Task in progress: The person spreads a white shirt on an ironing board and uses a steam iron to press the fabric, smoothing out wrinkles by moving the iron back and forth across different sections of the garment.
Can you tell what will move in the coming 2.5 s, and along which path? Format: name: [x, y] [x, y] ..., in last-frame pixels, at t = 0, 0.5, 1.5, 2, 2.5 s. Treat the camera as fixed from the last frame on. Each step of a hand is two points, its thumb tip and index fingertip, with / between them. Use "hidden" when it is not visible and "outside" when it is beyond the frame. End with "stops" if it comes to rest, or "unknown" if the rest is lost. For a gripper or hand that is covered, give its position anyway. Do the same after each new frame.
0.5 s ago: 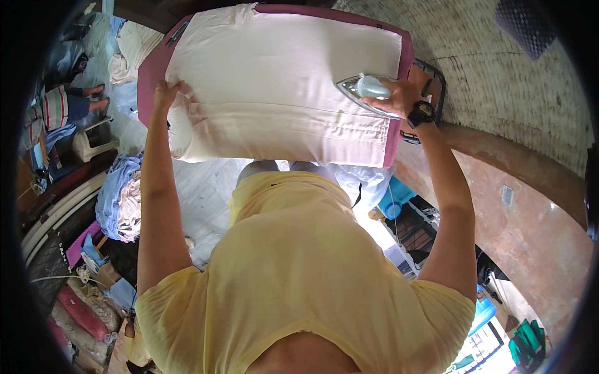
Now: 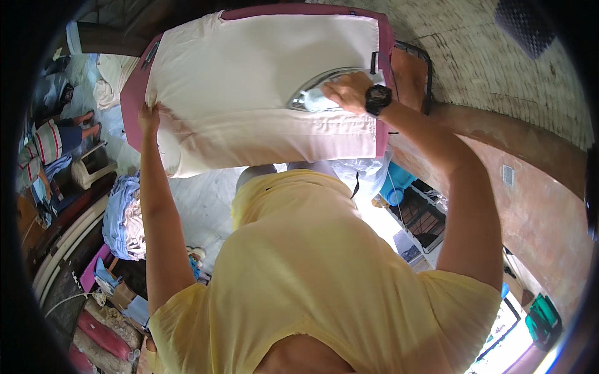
steam iron: [326, 93] [351, 89] [386, 92] [374, 119] [375, 123]
left hand: [158, 102]/[148, 99] [158, 102]/[148, 101] [189, 113]/[175, 105] [295, 124]/[291, 99] [186, 144]/[177, 147]
right hand: [327, 95]/[329, 91] [358, 81]/[366, 91] [381, 80]/[393, 69] [369, 115]/[384, 117] [371, 129]/[385, 120]

